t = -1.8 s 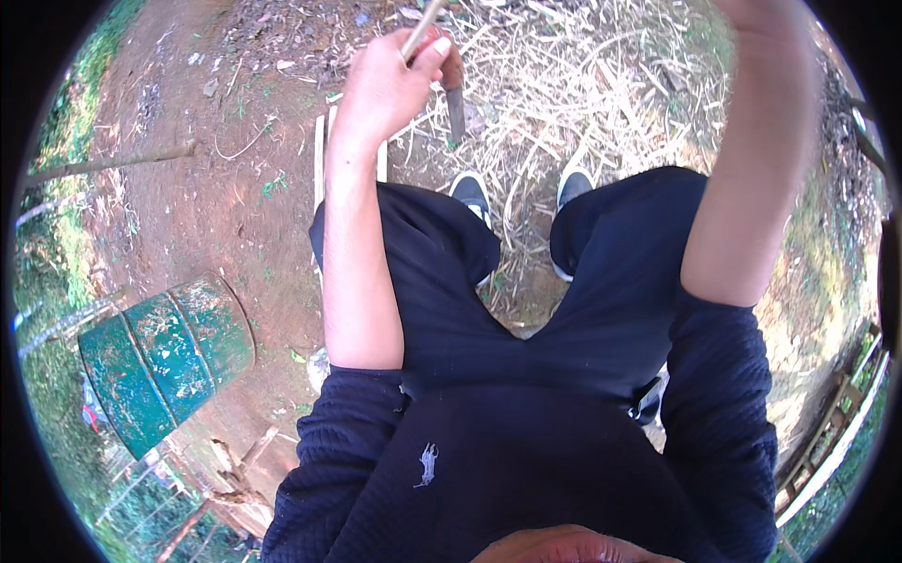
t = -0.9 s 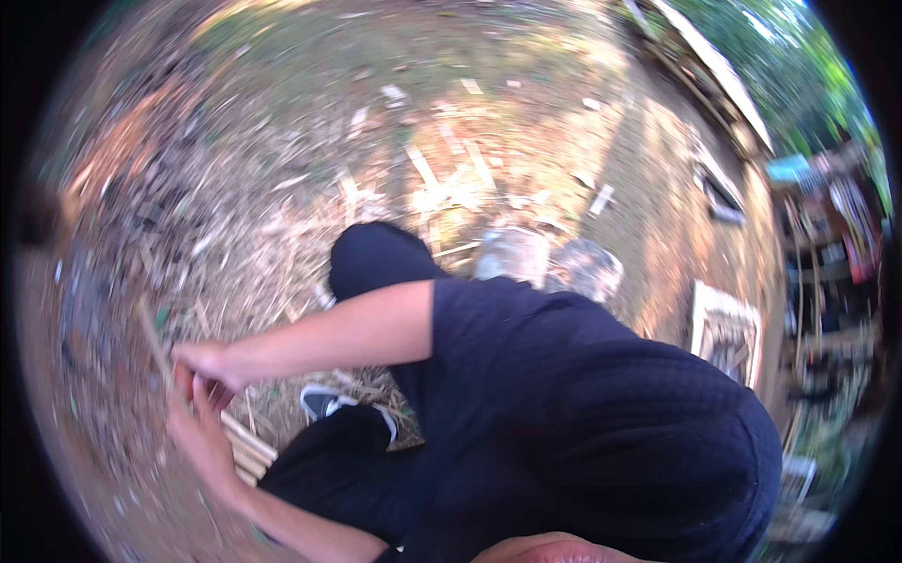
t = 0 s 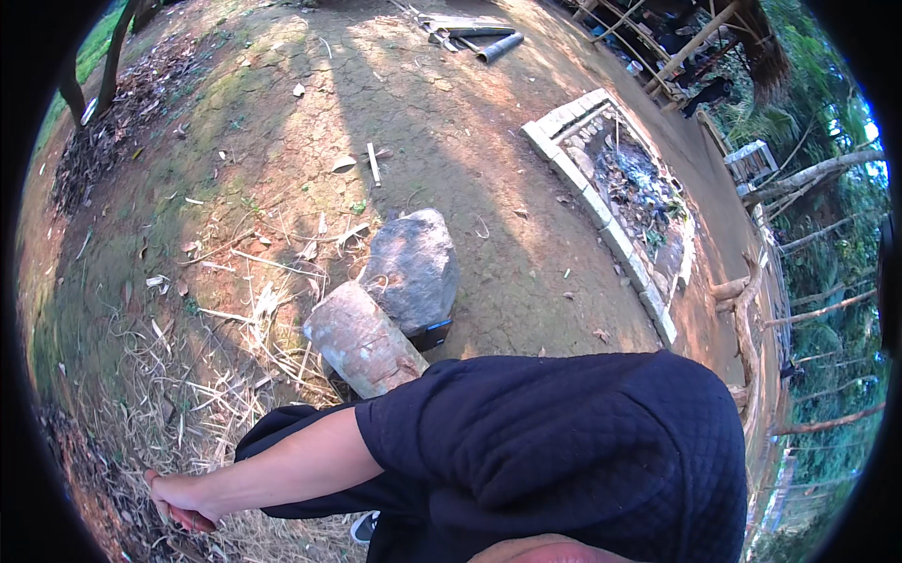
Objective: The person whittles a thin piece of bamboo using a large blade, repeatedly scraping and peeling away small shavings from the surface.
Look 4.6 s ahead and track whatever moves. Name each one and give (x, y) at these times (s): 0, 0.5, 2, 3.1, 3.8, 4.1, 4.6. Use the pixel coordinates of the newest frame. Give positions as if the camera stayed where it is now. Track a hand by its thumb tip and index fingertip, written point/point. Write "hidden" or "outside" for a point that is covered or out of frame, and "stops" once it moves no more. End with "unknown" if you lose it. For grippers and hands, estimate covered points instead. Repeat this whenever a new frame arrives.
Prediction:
large knife with reddish wooden handle: (152, 481) (153, 484) outside stops
left hand: (230, 560)/outside outside outside unknown
right hand: (162, 499)/(170, 503) (162, 504)/(173, 511) outside outside outside unknown

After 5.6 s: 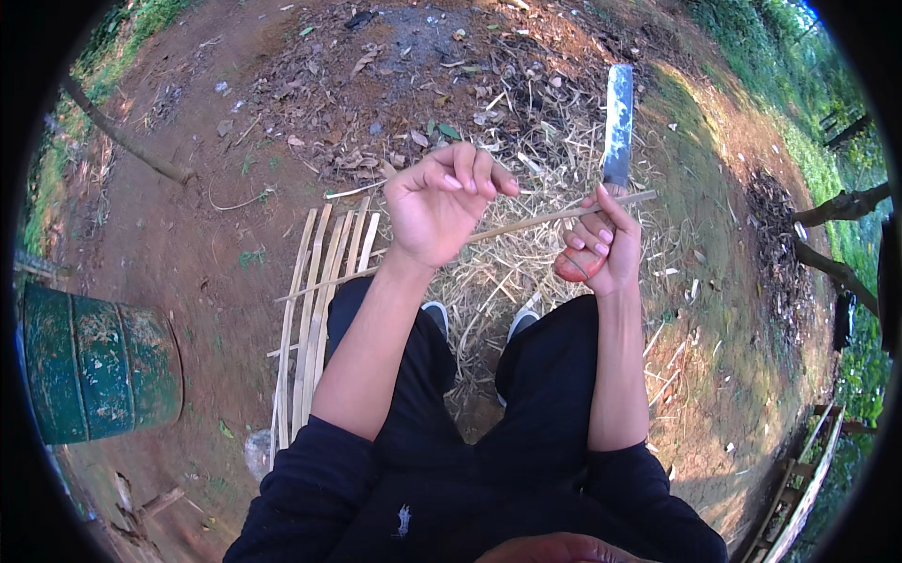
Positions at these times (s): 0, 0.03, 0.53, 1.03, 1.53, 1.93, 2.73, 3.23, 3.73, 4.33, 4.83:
large knife with reddish wooden handle: (616, 173) (615, 174) (620, 186) (583, 260) (582, 268) (584, 264) (598, 258) (604, 243) (616, 181) (616, 180) (632, 167)
long thin bamboo strip: (476, 236) (477, 239) (515, 224) (463, 246) (490, 241) (492, 238) (501, 234) (502, 233) (475, 241) (409, 212) (370, 250)
left hand: (444, 181)/(455, 185) (446, 180)/(459, 182) (495, 176)/(532, 192) (438, 232)/(478, 244) (384, 277)/(423, 285) (375, 281)/(417, 287) (374, 276)/(418, 279) (383, 244)/(429, 245) (522, 238)/(502, 244) (491, 202)/(496, 205) (434, 179)/(445, 174)
right hand: (604, 190)/(594, 205) (604, 190)/(593, 204) (619, 190)/(605, 201) (610, 180)/(595, 198) (615, 185)/(602, 203) (616, 185)/(601, 201) (619, 190)/(603, 205) (619, 192)/(607, 205) (615, 192)/(599, 204) (615, 194)/(589, 194) (635, 182)/(605, 208)

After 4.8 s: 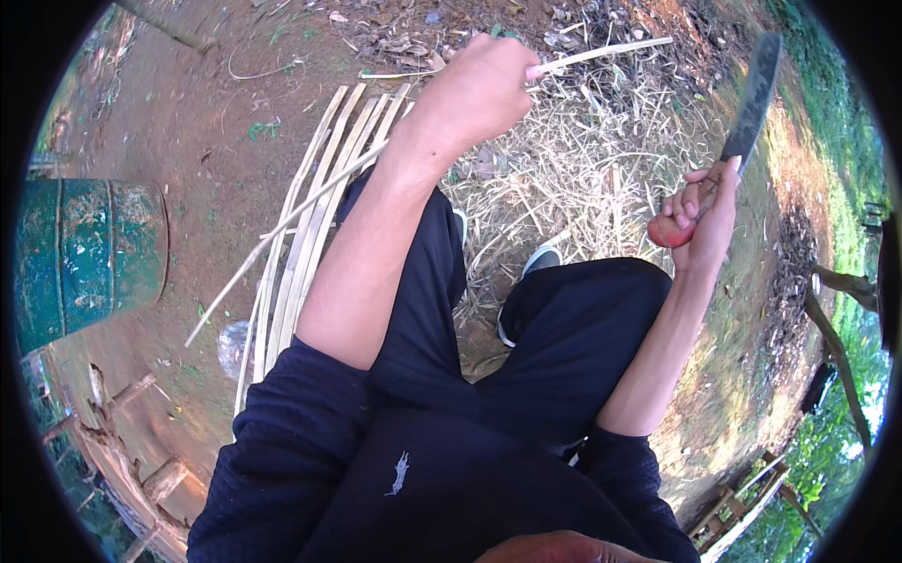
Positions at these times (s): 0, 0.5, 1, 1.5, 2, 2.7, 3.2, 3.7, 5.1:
large knife with reddish wooden handle: (737, 146) (661, 109) (611, 117) (610, 118) (612, 117) (623, 114) (620, 114) (634, 114) (700, 139)
long thin bamboo strip: (416, 129) (416, 125) (419, 130) (415, 133) (415, 133) (413, 134) (411, 135) (408, 135) (490, 91)
left hand: (521, 68)/(532, 68) (535, 73)/(543, 81) (538, 87)/(555, 85) (542, 89)/(558, 89) (545, 96)/(552, 96) (537, 89)/(537, 100) (536, 89)/(536, 103) (525, 90)/(535, 97) (518, 79)/(529, 85)
right hand: (736, 163)/(695, 174) (649, 146)/(642, 184) (609, 159)/(634, 189) (603, 163)/(631, 177) (605, 160)/(633, 172) (616, 158)/(641, 168) (616, 160)/(644, 166) (625, 159)/(652, 165) (676, 151)/(676, 193)

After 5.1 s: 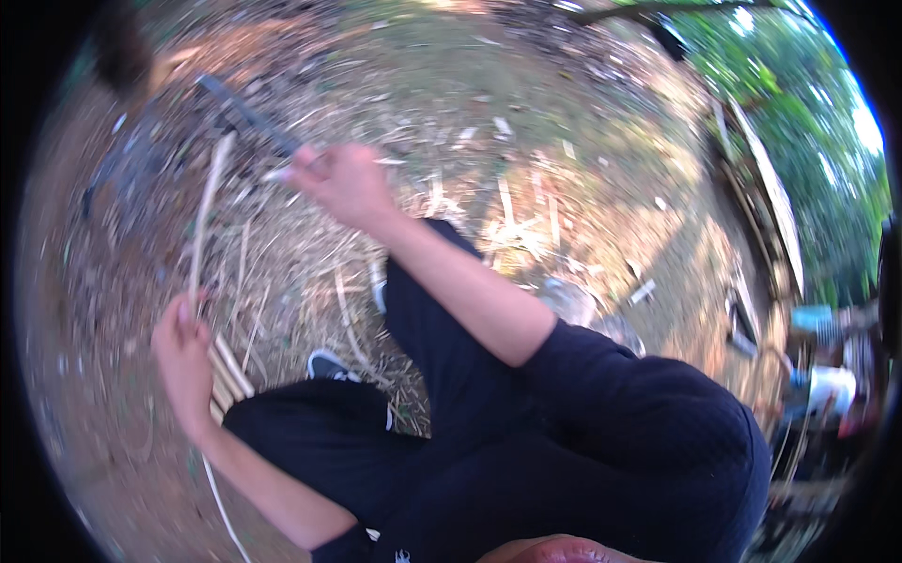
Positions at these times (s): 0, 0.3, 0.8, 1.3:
large knife with reddish wooden handle: (285, 144) (325, 142) (351, 206) (442, 214)
long thin bamboo strip: (190, 338) (187, 294) (316, 218) (414, 199)
left hand: (187, 311)/(196, 298) (183, 279)/(201, 277) (331, 215)/(301, 223) (459, 219)/(446, 204)
right hand: (285, 180)/(330, 187) (317, 156)/(330, 202) (328, 193)/(314, 202) (476, 230)/(450, 262)

